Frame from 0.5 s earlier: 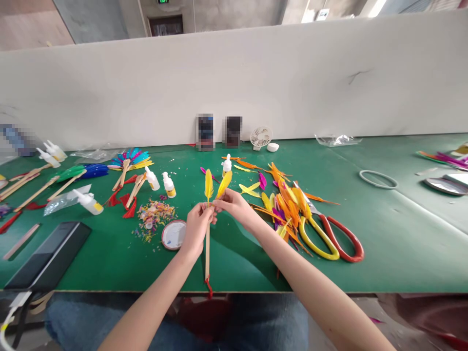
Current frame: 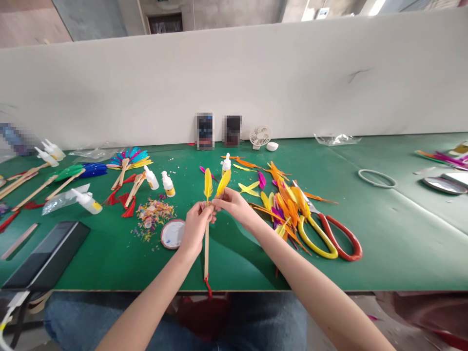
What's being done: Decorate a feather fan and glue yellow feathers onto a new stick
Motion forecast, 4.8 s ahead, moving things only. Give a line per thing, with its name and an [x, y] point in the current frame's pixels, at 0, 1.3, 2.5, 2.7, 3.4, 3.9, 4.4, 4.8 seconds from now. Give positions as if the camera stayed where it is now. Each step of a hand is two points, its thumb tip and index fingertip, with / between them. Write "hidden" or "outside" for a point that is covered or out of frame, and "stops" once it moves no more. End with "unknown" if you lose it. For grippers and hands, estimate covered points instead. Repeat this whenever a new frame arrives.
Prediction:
orange feather: hidden [282, 251] [270, 257] stops
left hand: [214, 205]/[212, 209] [219, 207]/[215, 206] [218, 207]/[213, 205] [218, 207]/[212, 206] [217, 207]/[213, 206] [218, 210]/[214, 205] [217, 210]/[206, 193] [214, 214]/[220, 203]
right hand: [212, 201]/[219, 200] [282, 225]/[276, 221] [267, 189]/[262, 186] [257, 195]/[264, 200] [270, 184]/[268, 183] [260, 183]/[261, 184] [251, 186]/[256, 186] [250, 188]/[255, 190]

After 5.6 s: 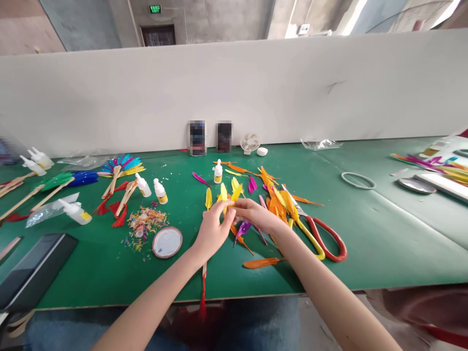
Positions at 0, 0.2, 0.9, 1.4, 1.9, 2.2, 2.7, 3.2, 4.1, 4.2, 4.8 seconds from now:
broad yellow feather: hidden hidden [273, 186] [240, 196] [216, 195] [211, 196] [214, 197] [207, 190] [215, 194] [217, 192] [223, 188]
long orange feather: hidden hidden [267, 184] [238, 199] [206, 191] [200, 196] [201, 197] [197, 193] [205, 191] [207, 187] [217, 177]
small yellow feather: [236, 194] [232, 194] [250, 216] hidden hidden hidden hidden hidden hidden hidden hidden
left hand: [234, 211]/[238, 206] [231, 201]/[235, 199] [243, 216]/[248, 214] [241, 210]/[242, 211] [226, 204]/[225, 206] [223, 200]/[221, 202] [225, 200]/[223, 203] [214, 196]/[213, 202] [222, 201]/[220, 202] [226, 202]/[224, 202] [227, 204]/[227, 207]
right hand: [227, 210]/[228, 213] [249, 198]/[243, 198] [268, 186]/[273, 189] [239, 195]/[246, 199] [243, 192]/[238, 193] [249, 188]/[243, 188] [260, 182]/[253, 181] [256, 189]/[251, 190] [227, 210]/[231, 214] stops

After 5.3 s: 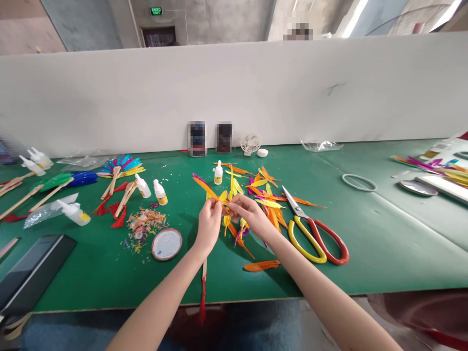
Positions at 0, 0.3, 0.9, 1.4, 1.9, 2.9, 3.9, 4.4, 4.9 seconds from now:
broad yellow feather: [233, 185] [248, 178] [256, 172] [255, 171] [245, 174] [229, 197] [208, 187] [214, 189] [209, 188]
long orange feather: [207, 189] [199, 196] [234, 198] [232, 213] [223, 213] [215, 194] [215, 187] [221, 188] [215, 185]
left hand: [221, 201]/[221, 205] [217, 198]/[219, 204] [239, 216]/[236, 222] [235, 221]/[236, 218] [238, 212]/[236, 210] [228, 201]/[224, 208] [206, 211]/[205, 224] [199, 218]/[204, 226] [205, 228]/[208, 242]
right hand: [228, 203]/[233, 210] [237, 194]/[240, 201] [247, 190]/[245, 191] [247, 190]/[247, 196] [241, 194]/[242, 200] [225, 212]/[233, 214] [204, 203]/[214, 213] [207, 200]/[212, 212] [206, 204]/[208, 214]

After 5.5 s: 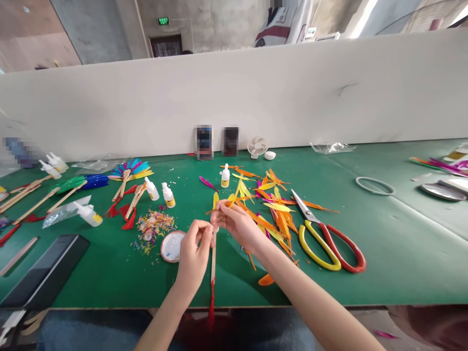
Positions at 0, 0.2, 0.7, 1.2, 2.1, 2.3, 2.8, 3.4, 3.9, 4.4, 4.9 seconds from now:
broad yellow feather: [235, 195] [246, 191] [225, 197] [206, 200] [216, 198] [221, 194] [215, 199] [231, 189] [228, 193] stops
long orange feather: [233, 203] [236, 201] [230, 205] [250, 205] [243, 214] [247, 211] [245, 218] [251, 206] stops
left hand: [213, 226]/[214, 235] [212, 225]/[216, 228] [222, 224]/[222, 221] [218, 220]/[216, 229] [218, 223]/[221, 235] [218, 220]/[218, 232] [217, 227]/[218, 235] [205, 231]/[208, 234] [168, 220]/[170, 225] [140, 210]/[138, 226] [152, 212]/[148, 223]
right hand: [219, 204]/[218, 210] [223, 200]/[215, 204] [215, 210]/[200, 209] [226, 199]/[223, 211] [216, 211]/[221, 220] [219, 208]/[224, 217] [214, 213]/[220, 222] [227, 199]/[235, 209] [223, 202]/[231, 212] stops

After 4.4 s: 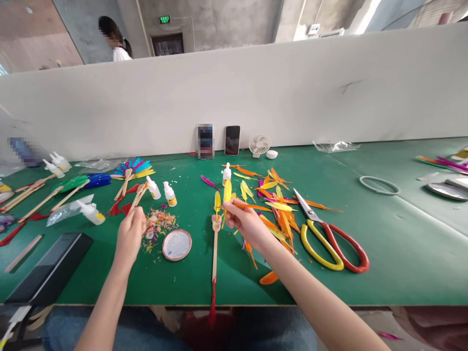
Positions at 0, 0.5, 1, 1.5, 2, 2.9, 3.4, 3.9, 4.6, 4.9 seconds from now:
broad yellow feather: [227, 194] [226, 193] [227, 190] [256, 234] [256, 234] [256, 234] [256, 234] [256, 234] hidden hidden
long orange feather: [250, 206] [251, 207] [248, 210] [244, 205] [244, 180] [243, 192] hidden hidden hidden hidden
yellow feather: hidden hidden hidden hidden hidden hidden hidden [252, 188] [216, 194] [201, 190]
left hand: [142, 208]/[140, 224] [153, 211]/[150, 221] [149, 213]/[150, 214] [186, 220]/[183, 229] [216, 224]/[207, 238] [228, 232]/[228, 237] [231, 232]/[232, 237] [239, 229]/[237, 238] [223, 204]/[218, 211] [212, 197]/[208, 202]
right hand: [223, 202]/[231, 211] [223, 201]/[230, 212] [223, 203]/[229, 214] [249, 207]/[255, 211] [235, 195]/[238, 208] [252, 202]/[246, 204] [252, 211]/[255, 213] [262, 200]/[256, 198] [222, 209]/[225, 215] [225, 206]/[229, 215]

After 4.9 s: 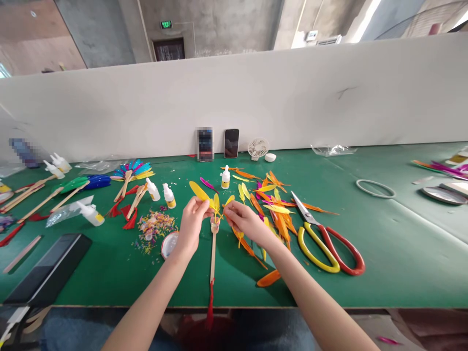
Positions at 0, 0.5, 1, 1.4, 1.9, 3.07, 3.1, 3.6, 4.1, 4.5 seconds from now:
yellow feather: [200, 192] [200, 195] [209, 194] [210, 194] [202, 196] [208, 194] [207, 194] [230, 195] [238, 189] [234, 193]
left hand: [211, 199]/[207, 204] [212, 201]/[209, 206] [220, 208]/[216, 212] [220, 209]/[216, 214] [211, 207]/[209, 214] [215, 213]/[213, 220] [215, 213]/[212, 220] [223, 225]/[223, 237] [199, 220]/[194, 235] [161, 216]/[160, 218]
right hand: [224, 208]/[228, 217] [226, 208]/[220, 212] [217, 214]/[222, 219] [216, 214]/[222, 220] [217, 214]/[223, 220] [215, 215]/[216, 225] [215, 215]/[216, 225] [230, 200]/[236, 213] [233, 198]/[239, 209] [229, 201]/[235, 213]

